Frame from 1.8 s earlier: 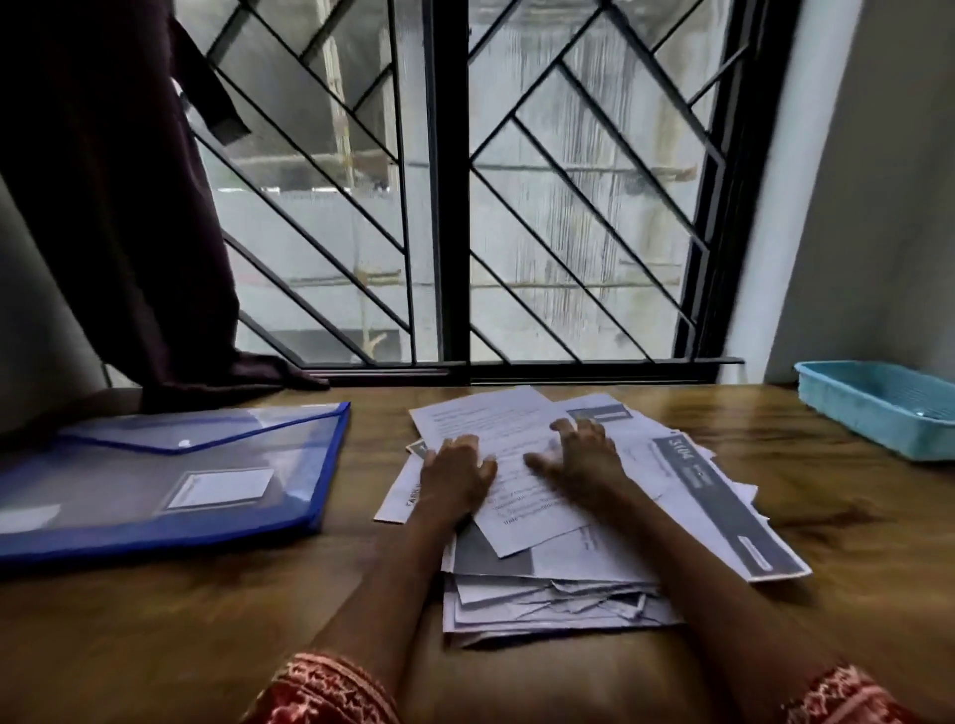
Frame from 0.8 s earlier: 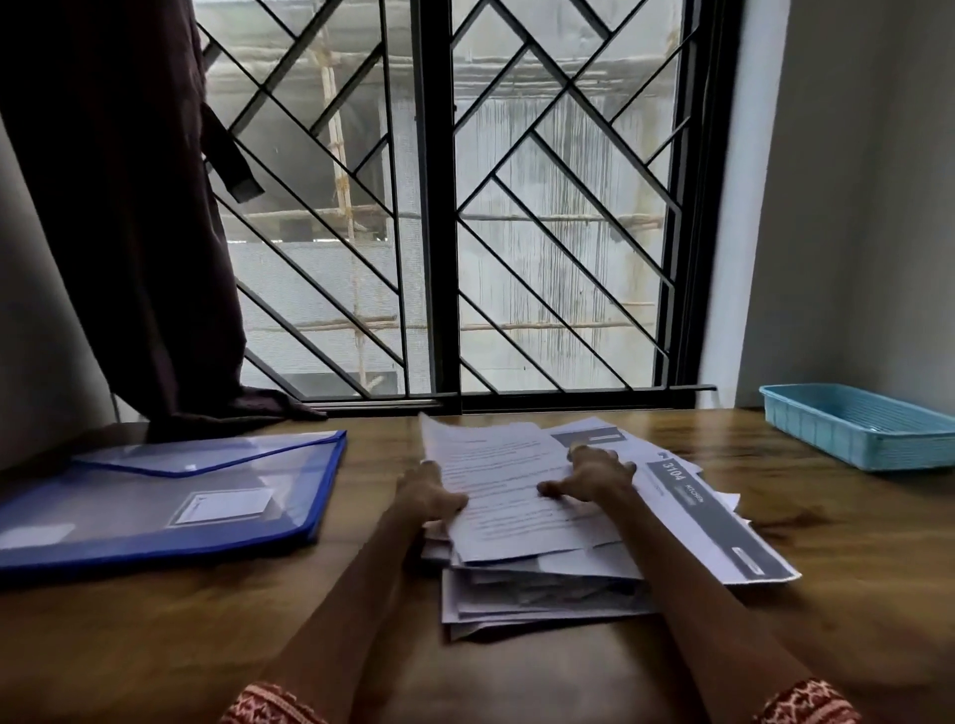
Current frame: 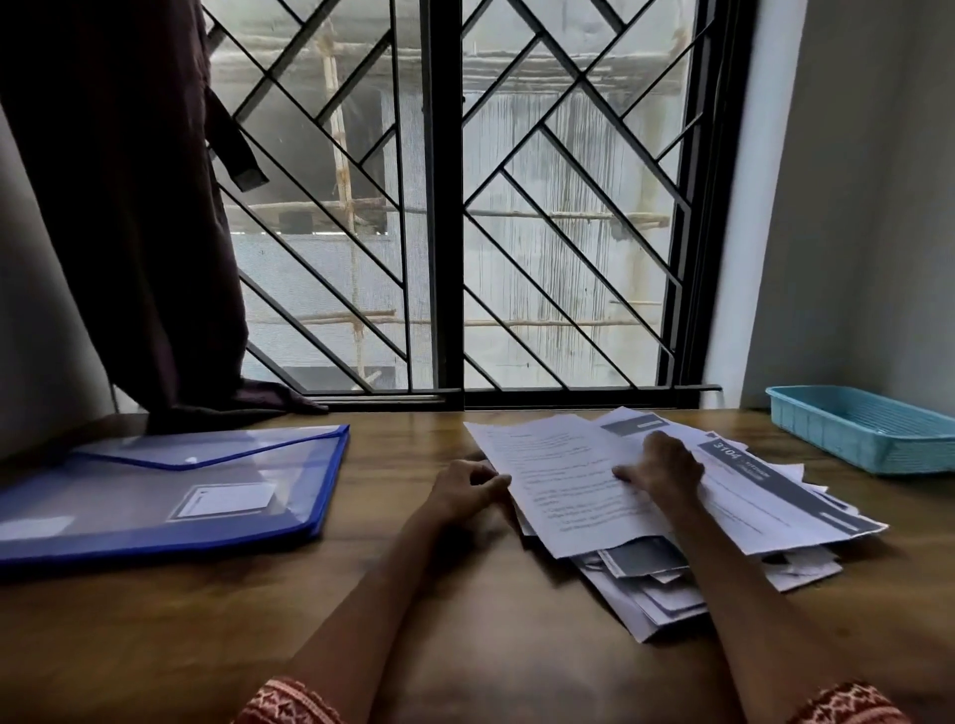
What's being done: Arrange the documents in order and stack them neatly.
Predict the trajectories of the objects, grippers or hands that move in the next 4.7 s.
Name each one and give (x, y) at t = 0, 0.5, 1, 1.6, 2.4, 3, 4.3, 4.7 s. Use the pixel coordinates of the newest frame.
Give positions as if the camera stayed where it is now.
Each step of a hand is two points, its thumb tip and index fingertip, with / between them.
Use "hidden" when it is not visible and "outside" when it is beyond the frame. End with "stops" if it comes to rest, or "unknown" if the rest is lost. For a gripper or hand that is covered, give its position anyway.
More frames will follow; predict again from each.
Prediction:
clear document folder with blue trim: (172, 491) (172, 491) (172, 491) (165, 494) (51, 526) (20, 536) (22, 519) (22, 519)
white sheet with numbered list: (570, 481) (486, 475) (461, 518) (450, 505) (443, 511) (399, 519) (409, 516) (333, 546)
gray-banded sheet numbered 3104: (739, 493) (739, 493) (739, 493) (739, 493) (739, 493) (739, 493) (683, 495) (678, 496)
left hand: (506, 475)/(503, 480) (444, 462)/(410, 455) (367, 478)/(353, 454) (313, 497)/(310, 501) (98, 519)/(77, 515) (205, 563)/(180, 546) (346, 486)/(346, 478) (321, 488)/(294, 453)
right hand: (612, 465)/(651, 451) (534, 463)/(534, 445) (514, 500)/(523, 482) (512, 481)/(515, 461) (517, 485)/(522, 463) (477, 491)/(471, 472) (536, 491)/(546, 476) (543, 462)/(546, 463)

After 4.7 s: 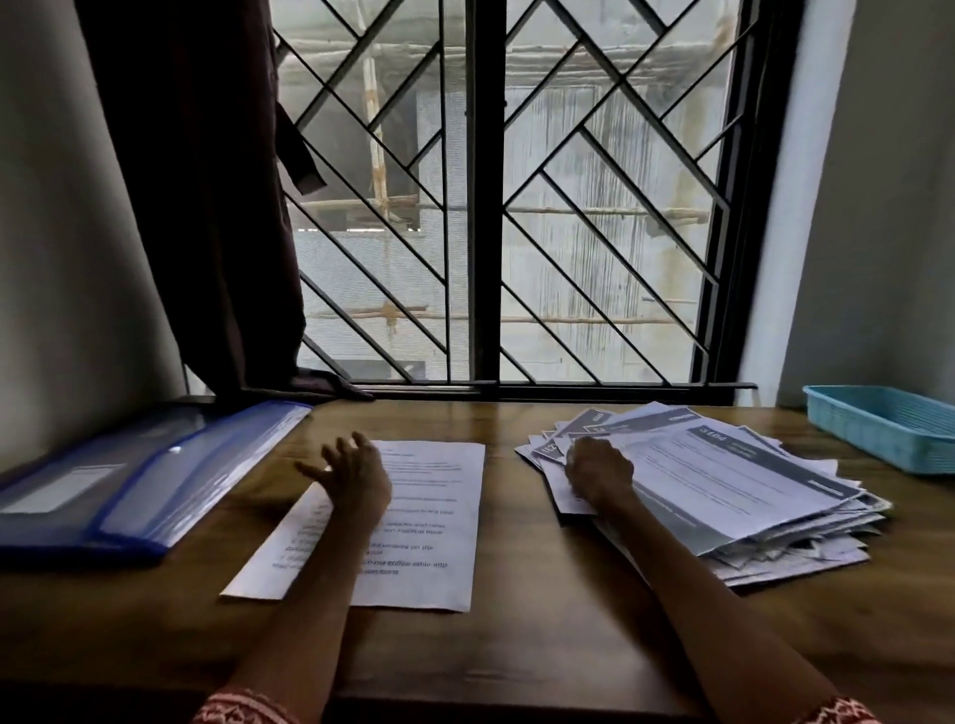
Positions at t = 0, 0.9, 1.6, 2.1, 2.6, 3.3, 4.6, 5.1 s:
white sheet with numbered list: (388, 515) (291, 506) stops
gray-banded sheet numbered 3104: (709, 481) (469, 471) (492, 476) (503, 530) (501, 531) (488, 556) stops
white sheet with dense text: hidden (709, 470) (709, 470) (707, 471) (548, 396) (503, 465) (484, 491) (483, 493)
left hand: (377, 464)/(353, 432) (408, 474)/(398, 443) (415, 469)/(386, 432) (426, 481)/(429, 468) (431, 436)/(439, 444) (383, 484)/(393, 459) (426, 513)/(406, 484) (410, 482)/(382, 469)
right hand: (579, 448)/(581, 450) (451, 458)/(458, 435) (555, 437)/(557, 433) (580, 478)/(591, 467) (547, 409)/(534, 410) (600, 434)/(573, 430) (527, 485)/(576, 411) (531, 486)/(564, 417)

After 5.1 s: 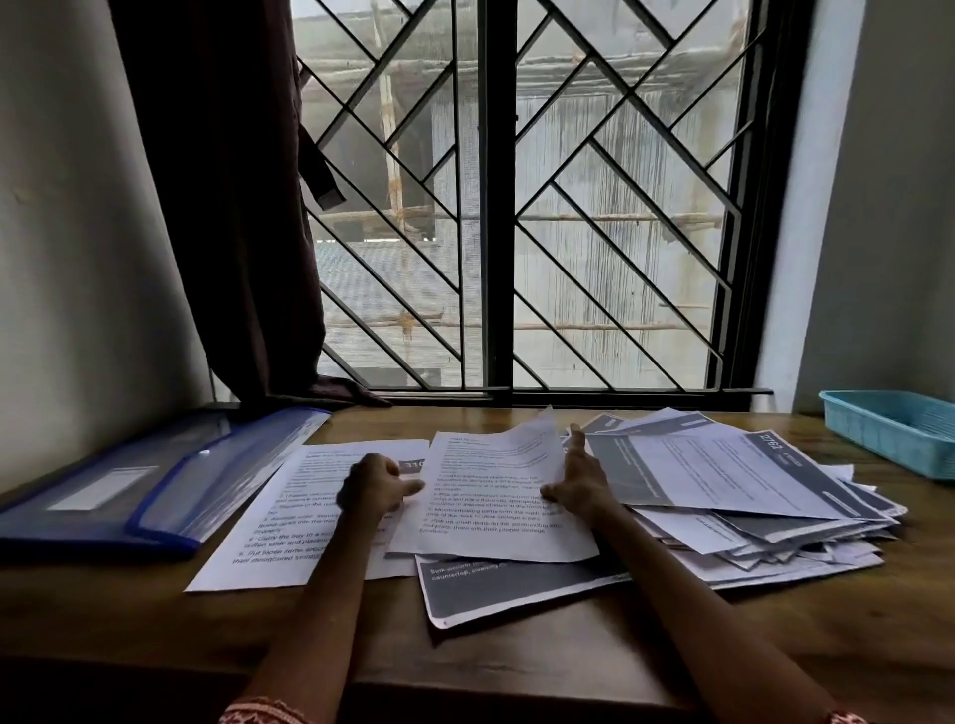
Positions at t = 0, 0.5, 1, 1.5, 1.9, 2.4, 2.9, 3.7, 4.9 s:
white sheet with numbered list: (310, 508) (308, 507) (243, 547) stops
gray-banded sheet numbered 3104: (515, 578) (515, 578) (515, 578) (515, 578) (515, 578) (557, 503) (543, 597) stops
white sheet with dense text: (495, 496) (475, 465) (361, 493) (343, 499) (324, 502) stops
sheet with gray header and footer: (719, 470) (719, 470) (719, 470) (719, 470) (719, 470) (766, 473) (580, 421) (529, 489) (528, 508)
sheet with gray header and footer: hidden hidden hidden hidden hidden hidden (780, 467) (780, 467) (754, 469)
left hand: (425, 484)/(398, 472) (372, 486)/(330, 479) (334, 482)/(306, 493) (296, 495)/(284, 482) (418, 477)/(406, 460) (511, 477)/(480, 456) (459, 411)/(467, 444) (471, 468)/(454, 450) (455, 478)/(451, 456)
right hand: (543, 490)/(575, 422) (525, 446)/(554, 397) (438, 464)/(451, 422) (400, 460)/(425, 445) (535, 463)/(540, 440) (626, 471)/(626, 467) (563, 442)/(550, 435) (605, 487)/(602, 472) (681, 462)/(672, 456)

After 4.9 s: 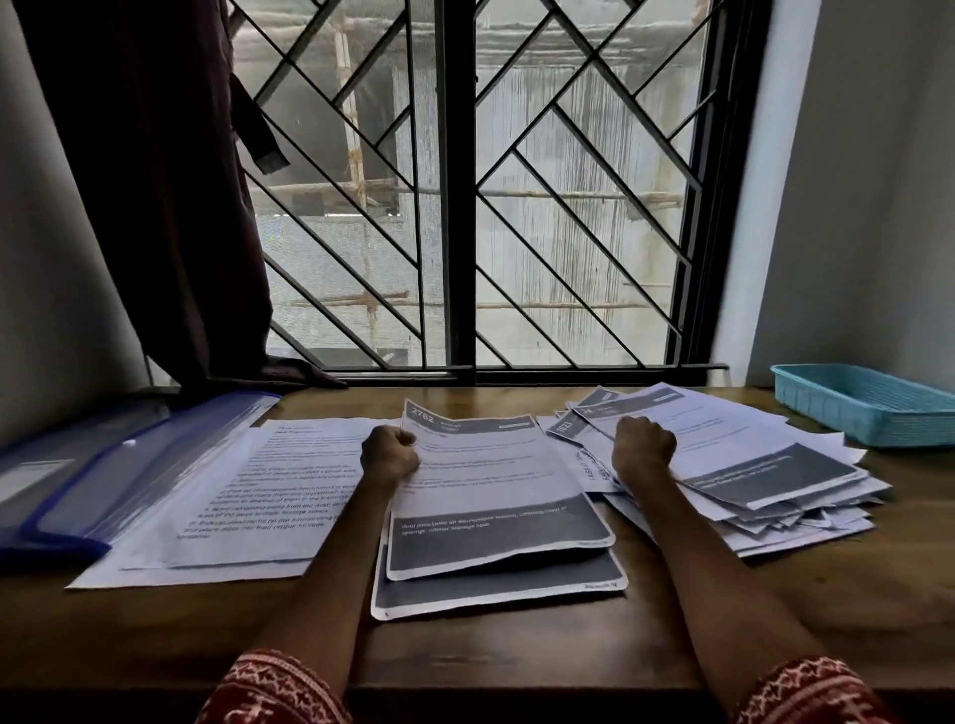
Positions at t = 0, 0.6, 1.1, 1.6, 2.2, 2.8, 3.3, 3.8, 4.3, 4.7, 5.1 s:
sheet with gray header and footer: (488, 490) (427, 529) (399, 541) hidden hidden hidden hidden hidden hidden hidden hidden
sheet with gray header and footer: (709, 443) (514, 490) (492, 487) (491, 494) (489, 495) (487, 493) (480, 479) (444, 519) stops
gray-banded sheet numbered 1623: hidden (589, 414) (589, 414) (589, 414) (584, 421) (584, 429) (572, 401) (490, 409) (467, 396) (458, 405) (457, 416)
white sheet with title and short paragraphs: hidden (717, 450) (717, 450) (717, 450) (717, 450) (723, 460) (704, 464) (588, 470) (554, 462) (552, 466) (576, 439)
left hand: (411, 462)/(408, 439) (454, 430)/(429, 450) (431, 457)/(409, 427) (430, 472)/(408, 425) (431, 469)/(404, 426) (425, 455)/(404, 408) (411, 416)/(376, 400) (455, 453)/(459, 435) (425, 438)/(425, 425) (422, 432)/(428, 422) (418, 432)/(423, 429)
right hand: (640, 438)/(631, 432) (473, 476)/(465, 447) (500, 479)/(515, 452) (558, 449)/(560, 423) (559, 450)/(565, 422) (582, 404)/(582, 400) (578, 386)/(578, 382) (515, 460)/(527, 416) (522, 462)/(540, 410) (487, 502)/(484, 433) (500, 457)/(487, 448)

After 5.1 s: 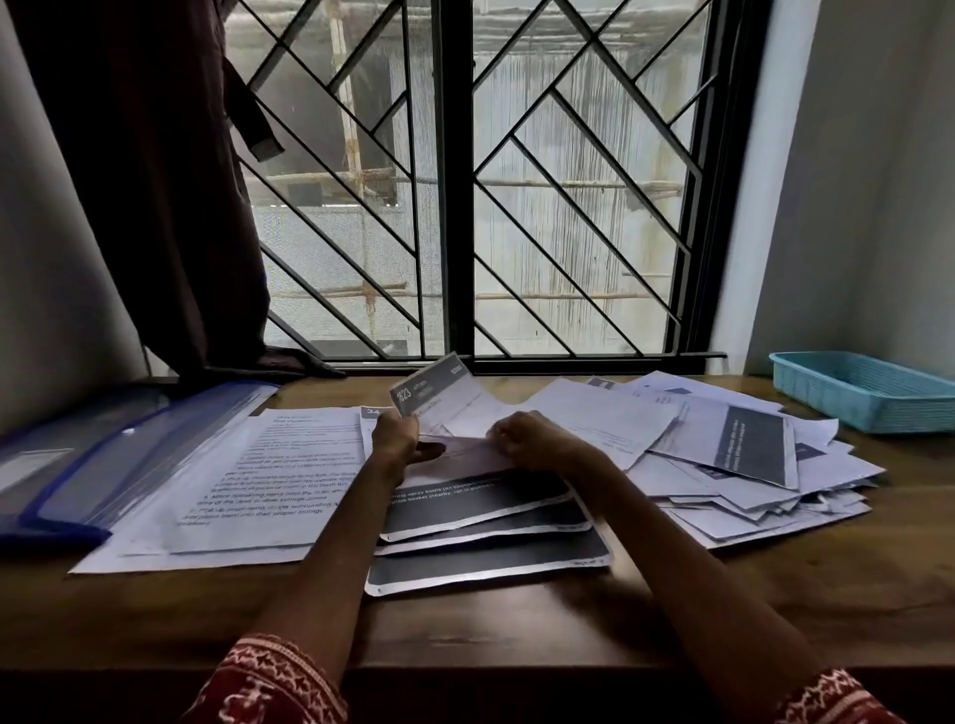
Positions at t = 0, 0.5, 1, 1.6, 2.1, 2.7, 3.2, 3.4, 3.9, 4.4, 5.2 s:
gray-banded sheet numbered 1623: (455, 403) (477, 417) (486, 447) (458, 479) (479, 461) (482, 484) (491, 486) (495, 486) (505, 498) stops
white sheet with title and short paragraphs: (575, 425) (597, 372) (640, 411) (642, 420) (658, 423) (644, 419) (596, 359) (507, 322) (492, 362) (476, 432) (453, 370)
left hand: (416, 420)/(422, 416) (400, 426)/(397, 424) (386, 417)/(378, 422) (368, 413)/(357, 410) (383, 411)/(358, 392) (438, 453)/(428, 438) (434, 442)/(417, 418) (424, 437)/(387, 421) (346, 379)/(367, 412) (367, 370)/(411, 405) (378, 405)/(366, 394)
right hand: (499, 444)/(485, 435) (625, 364)/(611, 346) (612, 431)/(625, 430) (576, 399)/(571, 398) (530, 427)/(534, 400) (565, 443)/(583, 428) (610, 370)/(601, 352) (565, 378)/(542, 382) (587, 393)/(579, 380) (595, 406)/(589, 404) (522, 400)/(529, 399)

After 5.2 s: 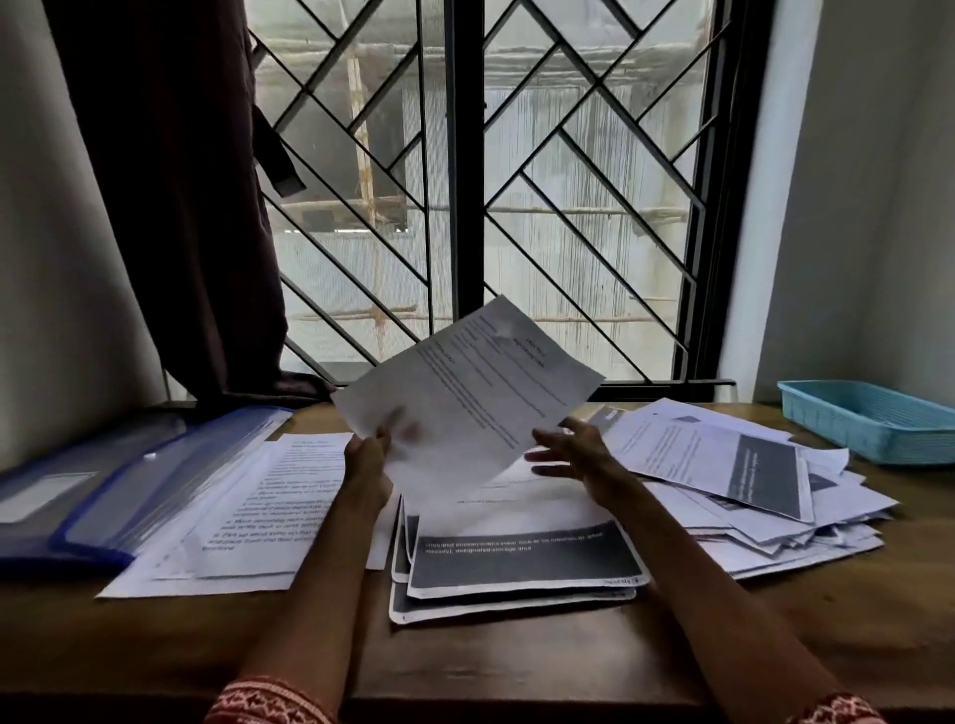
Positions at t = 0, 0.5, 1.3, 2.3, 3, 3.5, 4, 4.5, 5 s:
gray-banded sheet numbered 1623: (519, 530) (519, 530) (519, 530) (514, 507) (482, 549) stops
white sheet with title and short paragraphs: (466, 400) (479, 405) (326, 493) (286, 500) stops
gray-banded sheet numbered 2946: (701, 457) (701, 457) (701, 457) (698, 456) (678, 472) (542, 483) (533, 483) (522, 455) (510, 507)
left hand: (391, 433)/(380, 421) (382, 430)/(356, 420) (269, 484)/(248, 491) (459, 467)/(440, 450) (468, 465)/(453, 465) (476, 474)/(474, 449) (453, 461)/(450, 424) (448, 443)/(439, 426) (464, 470)/(431, 449)
right hand: (532, 430)/(539, 429) (550, 423)/(548, 415) (426, 432)/(426, 435) (592, 466)/(605, 449) (633, 407)/(638, 405) (530, 417)/(539, 425) (570, 436)/(578, 429) (570, 427)/(576, 419) (627, 439)/(633, 410)

